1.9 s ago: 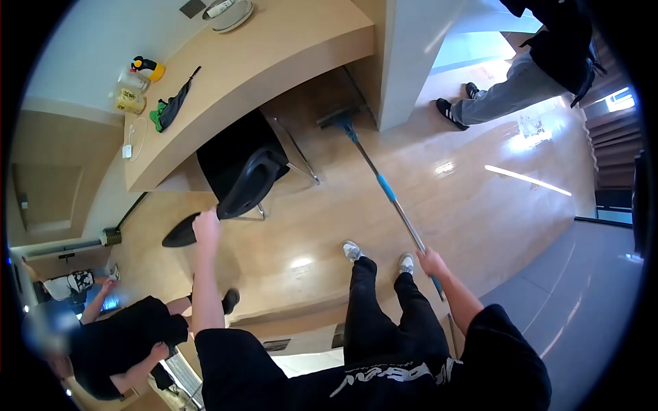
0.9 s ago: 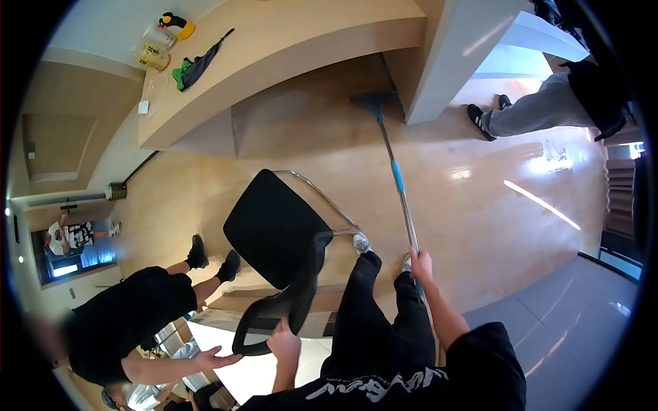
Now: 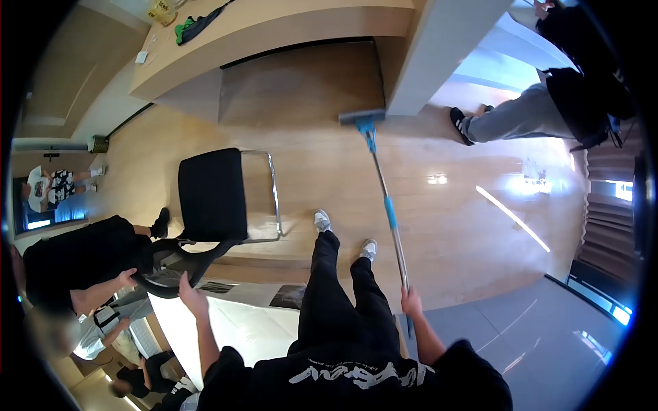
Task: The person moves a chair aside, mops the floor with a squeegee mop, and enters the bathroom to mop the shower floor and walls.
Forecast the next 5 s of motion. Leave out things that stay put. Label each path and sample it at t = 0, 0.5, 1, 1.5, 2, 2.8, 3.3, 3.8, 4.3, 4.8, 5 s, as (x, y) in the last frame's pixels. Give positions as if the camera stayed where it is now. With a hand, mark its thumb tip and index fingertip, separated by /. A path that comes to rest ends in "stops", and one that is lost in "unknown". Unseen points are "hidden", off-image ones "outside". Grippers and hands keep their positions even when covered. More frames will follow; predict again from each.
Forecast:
black chair with chrome legs: (213, 211) (145, 240) stops
blue squeegee mop: (391, 213) (407, 269) (322, 115) (303, 136) (361, 294) (242, 111) (315, 234) (334, 282) (315, 277) (323, 295) (271, 243)
left hand: (197, 290)/(187, 273) (333, 285)/(330, 275) (282, 275)/(284, 269) (260, 270)/(259, 262) (269, 285)/(261, 279) (229, 278)/(226, 273) (246, 291)/(241, 285) (258, 300)/(254, 294) (256, 294)/(258, 293) (295, 306)/(297, 304) (291, 299)/(294, 298)
right hand: (403, 288)/(407, 294) (429, 342)/(434, 348) (347, 173)/(352, 186) (317, 197)/(324, 206) (380, 364)/(385, 367) (252, 147)/(257, 161) (334, 306)/(345, 311) (353, 352)/(361, 357) (343, 338)/(352, 343) (354, 363)/(358, 373) (300, 316)/(303, 331)

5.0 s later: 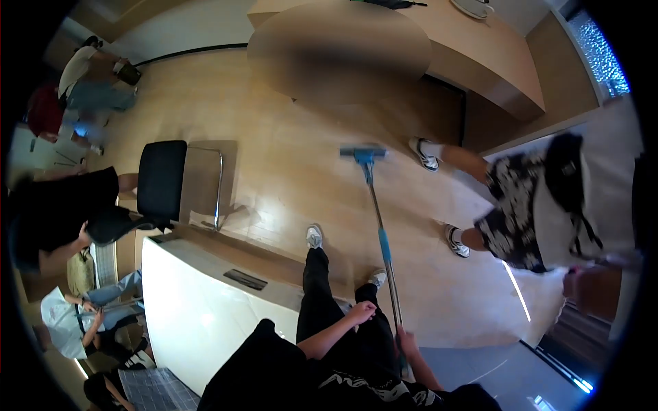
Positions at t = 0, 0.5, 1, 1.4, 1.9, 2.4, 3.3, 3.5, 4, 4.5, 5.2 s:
blue squeegee mop: (385, 247) (337, 91) (367, 236) (352, 241) (312, 80) (342, 166) (324, 121) (304, 79) (301, 67) (295, 88) (270, 201)
left hand: (375, 309)/(375, 308) (300, 265)/(303, 266) (310, 261)/(314, 263) (328, 279)/(330, 284) (295, 265)/(299, 268) (285, 262)/(290, 264) (321, 166)/(332, 178) (288, 145)/(306, 159) (294, 120)/(293, 126) (277, 150)/(272, 156) (244, 314)/(237, 322)
right hand: (400, 326)/(395, 343) (337, 129)/(331, 145) (380, 324)/(379, 336) (358, 327)/(353, 344) (311, 116)/(305, 132) (359, 237)/(360, 256) (331, 186)/(328, 210) (304, 116)/(302, 136) (299, 101)/(303, 101) (295, 113)/(304, 108) (253, 237)/(255, 242)

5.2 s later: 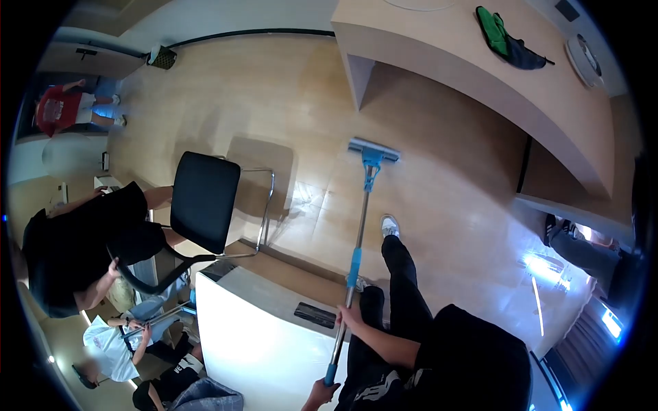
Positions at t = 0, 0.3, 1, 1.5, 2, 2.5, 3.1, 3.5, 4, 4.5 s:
blue squeegee mop: (355, 267) (395, 185) (368, 258) (437, 272) (513, 329) (515, 288) (497, 151) (493, 226) (501, 294) (510, 178)
left hand: (340, 384)/(333, 389) (386, 308)/(381, 310) (371, 361)/(368, 368) (482, 348)/(485, 347) (518, 324)/(511, 330) (515, 285)/(515, 290) (488, 169)/(483, 166) (495, 260)/(486, 249) (505, 329)/(502, 329) (498, 205)/(496, 209)
right hand: (338, 306)/(340, 310) (386, 220)/(386, 227) (369, 273)/(377, 260) (440, 272)/(442, 257) (519, 352)/(523, 341) (524, 324)/(529, 312) (520, 236)/(518, 236) (504, 306)/(499, 315) (507, 365)/(505, 371) (512, 254)/(503, 264)

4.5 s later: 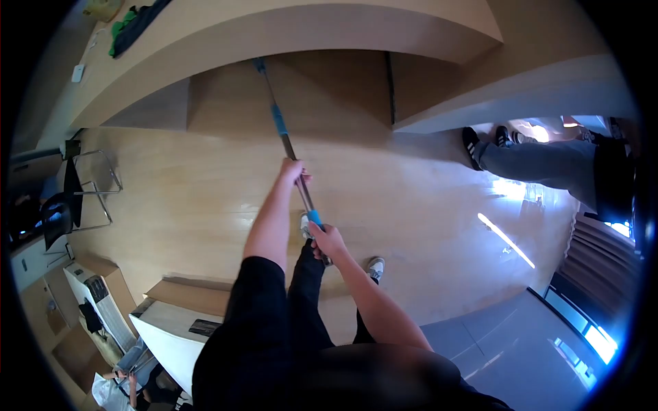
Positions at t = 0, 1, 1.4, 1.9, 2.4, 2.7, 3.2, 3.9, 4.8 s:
blue squeegee mop: (280, 122) (409, 258) (403, 193) (453, 270) (512, 297) (509, 290) (316, 293) (327, 291) (370, 302)
left hand: (302, 160)/(301, 166) (423, 301)/(417, 303) (417, 237)/(398, 225) (471, 301)/(458, 296) (529, 317)/(523, 317) (536, 306)/(536, 305) (366, 286)/(369, 284) (393, 327)/(396, 321) (392, 292)/(388, 288)
right hand: (317, 221)/(319, 237) (433, 354)/(428, 366) (436, 297)/(431, 314) (493, 338)/(491, 350) (545, 350)/(542, 360) (556, 336)/(554, 345) (419, 324)/(432, 325) (423, 302)/(430, 291) (467, 328)/(477, 322)

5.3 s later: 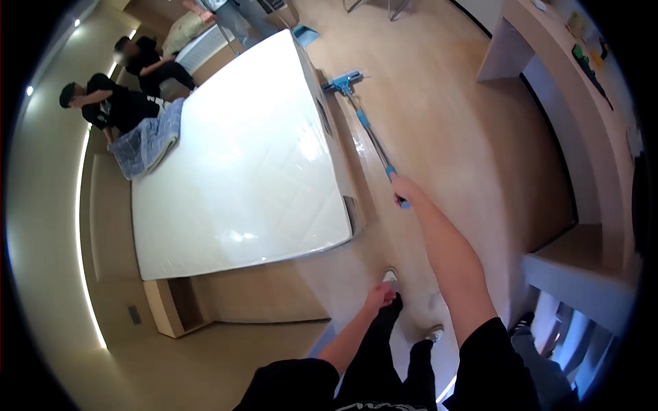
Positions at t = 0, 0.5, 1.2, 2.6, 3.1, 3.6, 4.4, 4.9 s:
blue squeegee mop: (366, 124) (437, 310) (428, 297) (452, 409) (490, 390) outside (465, 408) outside
left hand: (388, 284)/(391, 285) (427, 340)/(426, 342) (423, 332)/(425, 327) outside (475, 401)/(480, 388) outside outside outside
right hand: (393, 171)/(393, 193) (460, 396)/(459, 402) (439, 389)/(436, 397) outside outside outside outside outside

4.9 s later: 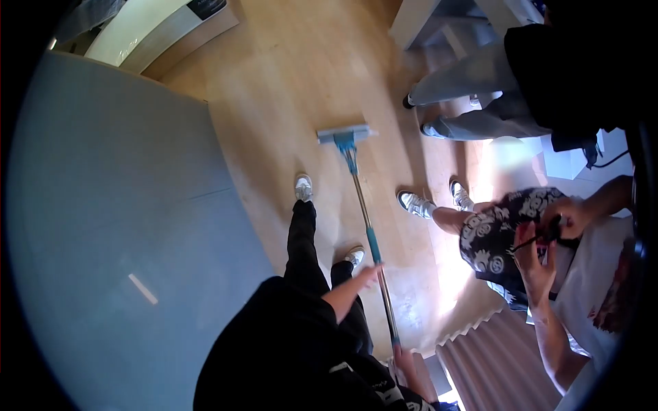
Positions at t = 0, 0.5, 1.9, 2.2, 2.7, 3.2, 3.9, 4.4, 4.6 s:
blue squeegee mop: (373, 246) (407, 319) (435, 335) (445, 352) (402, 312) (361, 294) (447, 348) (419, 341) (384, 319)
left hand: (384, 265)/(379, 270) (416, 323)/(415, 328) (441, 342)/(439, 343) (450, 351)/(447, 354) (409, 307)/(407, 308) (373, 299)/(361, 295) (460, 363)/(452, 364) (429, 344)/(428, 346) (391, 316)/(391, 319)
right hand: (395, 339)/(395, 344) (460, 364)/(456, 367) (463, 374)/(464, 377) (470, 387)/(470, 391) (434, 355)/(436, 359) (391, 336)/(393, 341) (467, 384)/(468, 387) (443, 381)/(445, 382) (414, 368)/(416, 370)

